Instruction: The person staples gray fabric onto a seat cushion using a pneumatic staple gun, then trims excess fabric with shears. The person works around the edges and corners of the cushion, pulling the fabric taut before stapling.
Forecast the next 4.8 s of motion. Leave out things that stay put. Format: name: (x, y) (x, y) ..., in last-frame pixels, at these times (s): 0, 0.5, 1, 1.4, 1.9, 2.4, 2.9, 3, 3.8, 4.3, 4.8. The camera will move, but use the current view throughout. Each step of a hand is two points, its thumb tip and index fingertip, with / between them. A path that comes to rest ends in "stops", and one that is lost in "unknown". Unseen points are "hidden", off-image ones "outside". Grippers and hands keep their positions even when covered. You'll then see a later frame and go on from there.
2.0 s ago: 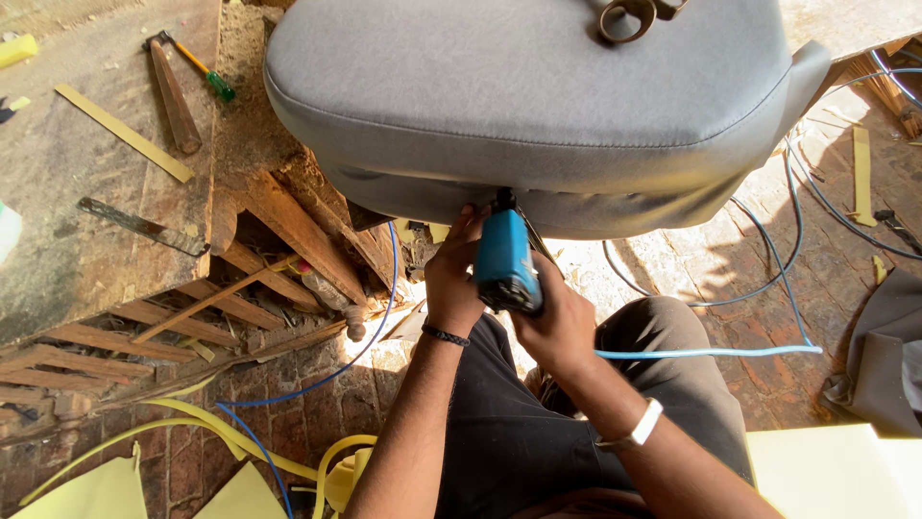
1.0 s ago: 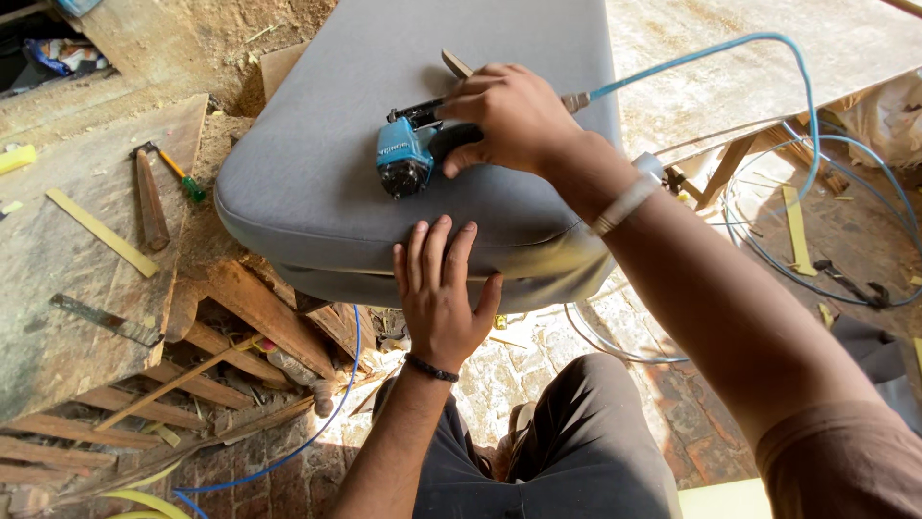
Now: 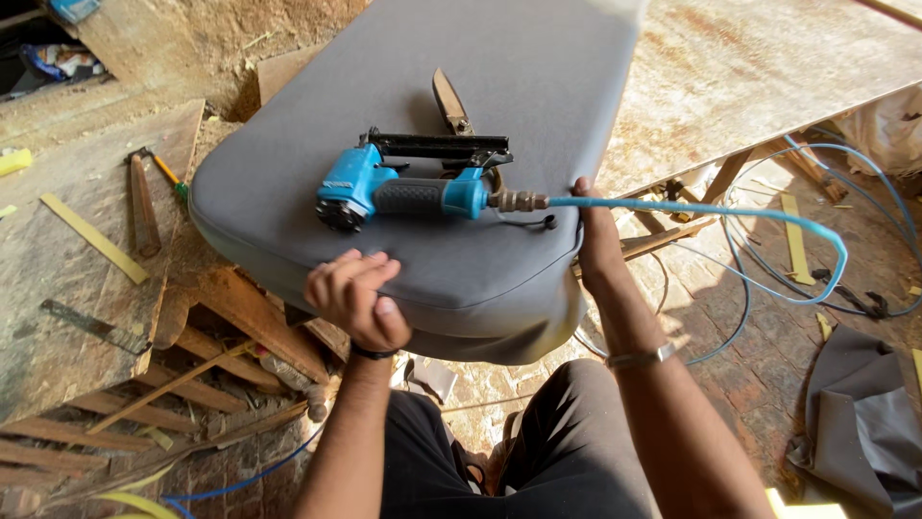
blue pneumatic staple gun: (408, 182) (408, 182) (408, 182) (408, 182) (326, 162) (652, 235) (596, 288) (580, 296) (570, 285) (391, 188) (432, 201)
gray fabric-covered seat cushion: (432, 144) (446, 160) (444, 163) (443, 125) (438, 128) (420, 152) (424, 165) (418, 165) (408, 173) (387, 198) (406, 200)
left hand: (384, 295)/(390, 265) (416, 249)/(415, 224) (506, 230)/(490, 176) (516, 250)/(507, 179) (525, 234)/(501, 177) (518, 252)/(513, 177) (505, 265)/(506, 184) (498, 271)/(506, 192) (462, 274)/(459, 222) (366, 284)/(383, 252) (413, 322)/(399, 280)
right hand: (587, 184)/(562, 186) (541, 203)/(531, 221) (530, 235)/(525, 261) (559, 187)/(555, 210) (370, 186)/(366, 121) (620, 257)/(641, 197) (569, 311)/(571, 281) (557, 317)/(560, 284) (553, 325)/(560, 285) (403, 232)/(393, 172) (507, 323)/(533, 261)

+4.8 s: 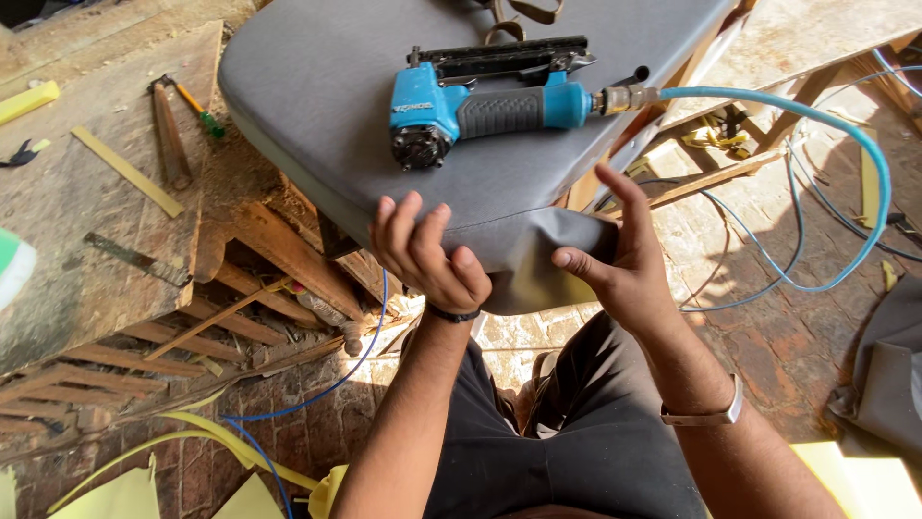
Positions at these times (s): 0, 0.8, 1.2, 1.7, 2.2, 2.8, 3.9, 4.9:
blue pneumatic staple gun: (487, 104) (487, 104) (487, 104) (487, 104) (464, 92) (553, 80) (628, 238) (605, 283)
gray fabric-covered seat cushion: (454, 108) (459, 97) (459, 92) (463, 79) (478, 47) (456, 65) (461, 82) (447, 116)
left hand: (462, 251)/(445, 204) (545, 266)/(544, 199) (567, 228)/(544, 213) (553, 214)/(537, 159) (567, 181)/(526, 157) (561, 186)/(532, 163) (543, 199)/(527, 154) (494, 290)/(478, 263)
right hand: (564, 256)/(595, 185) (588, 237)/(602, 209) (574, 233)/(578, 200) (562, 198)/(566, 194) (488, 161)/(486, 113) (571, 156)/(589, 109) (598, 253)/(597, 238) (583, 309)/(590, 294)

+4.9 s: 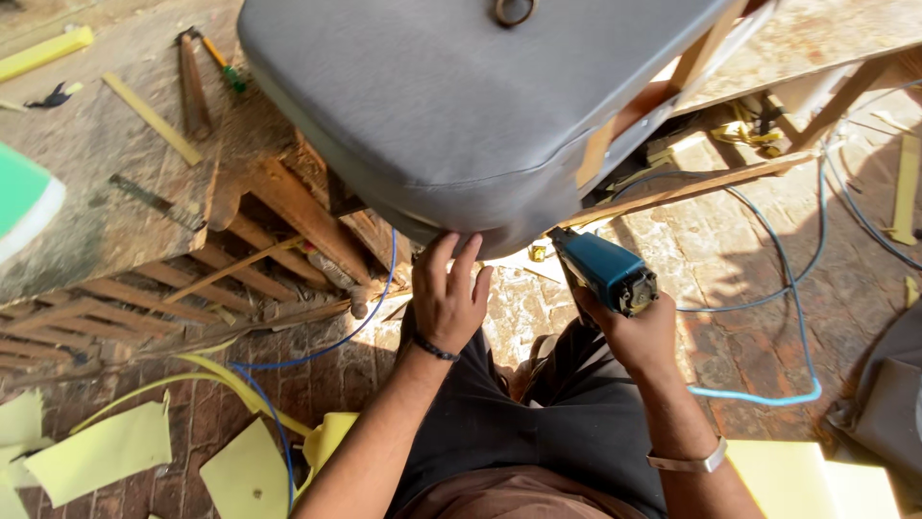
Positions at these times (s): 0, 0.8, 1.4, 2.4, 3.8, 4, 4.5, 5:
blue pneumatic staple gun: (605, 271) (456, 42) (470, 70) (470, 70) (473, 76) (668, 169) (594, 263) (599, 254)
gray fabric-covered seat cushion: (461, 87) (421, 93) (454, 97) (457, 107) (478, 21) (466, 55) (461, 73) (462, 61)
left hand: (493, 267)/(478, 238) (508, 251)/(508, 249) (495, 253)/(506, 247) (516, 257)/(526, 252) (584, 243)/(587, 195) (584, 246)/(586, 202) (586, 253)/(584, 208) (583, 257)/(583, 214)
right hand: (580, 294)/(590, 280) (448, 112)/(448, 13) (562, 225)/(586, 192) (557, 216)/(563, 203) (490, 135)/(514, 24) (638, 237)/(644, 212) (585, 276)/(568, 254) (592, 253)/(576, 239)

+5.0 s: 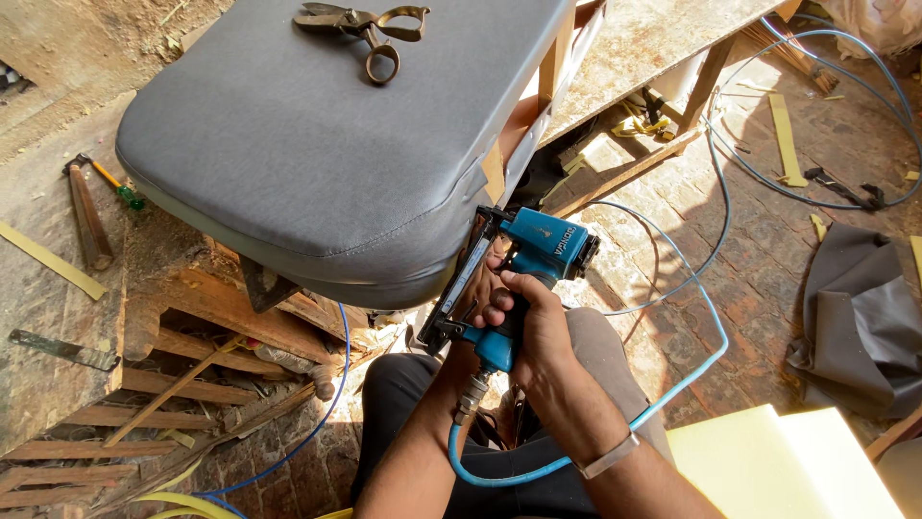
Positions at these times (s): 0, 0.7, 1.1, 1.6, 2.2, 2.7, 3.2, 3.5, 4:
blue pneumatic staple gun: (516, 271) (519, 260) (519, 239) (543, 275) (437, 324) (448, 315) (500, 308) (483, 313) (513, 295)
gray fabric-covered seat cushion: (339, 130) (347, 118) (346, 109) (343, 128) (329, 161) (321, 165) (314, 163) (317, 169) (323, 167)
left hand: (510, 275)/(498, 236) (507, 271)/(497, 232) (502, 267)/(491, 228) (464, 315)/(455, 278) (410, 304)/(391, 265) (418, 308)/(401, 268) (427, 300)/(428, 267) (428, 307)/(432, 271) (433, 314)/(437, 270)
right hand: (506, 273)/(491, 263) (508, 260)/(491, 249) (512, 241)/(494, 231) (525, 302)/(524, 286) (445, 367)/(438, 306) (444, 355)/(449, 316) (470, 354)/(477, 341) (464, 358)/(476, 353) (491, 337)/(493, 318)

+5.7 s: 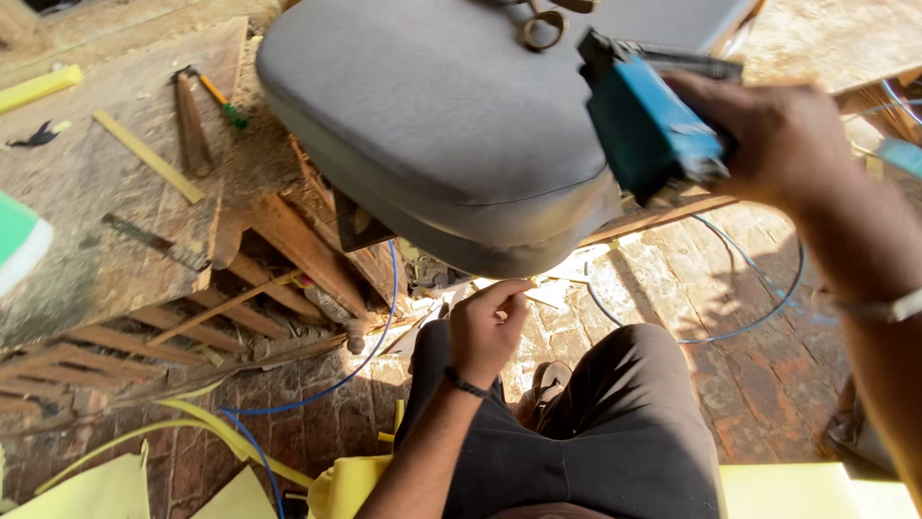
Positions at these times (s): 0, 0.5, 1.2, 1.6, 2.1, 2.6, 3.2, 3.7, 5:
blue pneumatic staple gun: (655, 123) (468, 52) (453, 53) (449, 47) (474, 29) (499, 77) stops
large metal shears: (542, 17) (542, 17) (542, 17) (542, 17) (542, 17) outside outside outside (605, 18)
gray fabric-covered seat cushion: (461, 108) (461, 108) (461, 108) (461, 108) (495, 9) (513, 7) (516, 23) (506, 39) (479, 122)
left hand: (522, 295)/(530, 285) (475, 284)/(465, 241) (494, 274)/(452, 225) (447, 231)/(398, 183) (481, 166)/(484, 139) (479, 183)/(491, 160) (476, 190)/(490, 164) (475, 188)/(490, 164) (426, 213)/(449, 192)
right hand: (667, 171)/(670, 89) (511, 110)/(510, 32) (508, 102)/(509, 26) (508, 99)/(514, 24) (499, 100)/(508, 22) (551, 3)/outside (604, 3)/outside (661, 141)/(651, 146) (626, 34)/(627, 19)

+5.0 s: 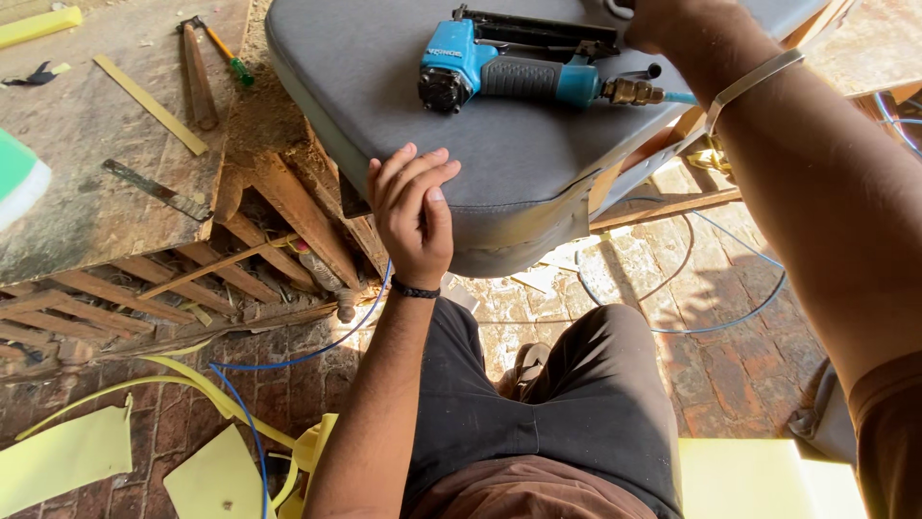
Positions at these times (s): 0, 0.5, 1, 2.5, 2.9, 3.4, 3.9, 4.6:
large metal shears: (619, 9) (600, 0) (786, 114) (710, 218) (715, 218) (700, 217) (681, 217) (644, 231)
gray fabric-covered seat cushion: (490, 101) (494, 91) (503, 138) stops
left hand: (433, 185)/(456, 167) (437, 191)/(457, 170) (524, 289)/(524, 275) (589, 246)/(593, 254) (592, 253)/(592, 263) (592, 262)/(591, 268) (585, 278)/(581, 281) (578, 316)/(572, 317)
right hand: (638, 27)/(640, 11) (610, 8)/(632, 17) (758, 207)/(766, 200) (780, 262)/(791, 242) (791, 259)/(795, 240) (769, 259)/(779, 239) (744, 253)/(754, 235) (700, 267)/(711, 251)

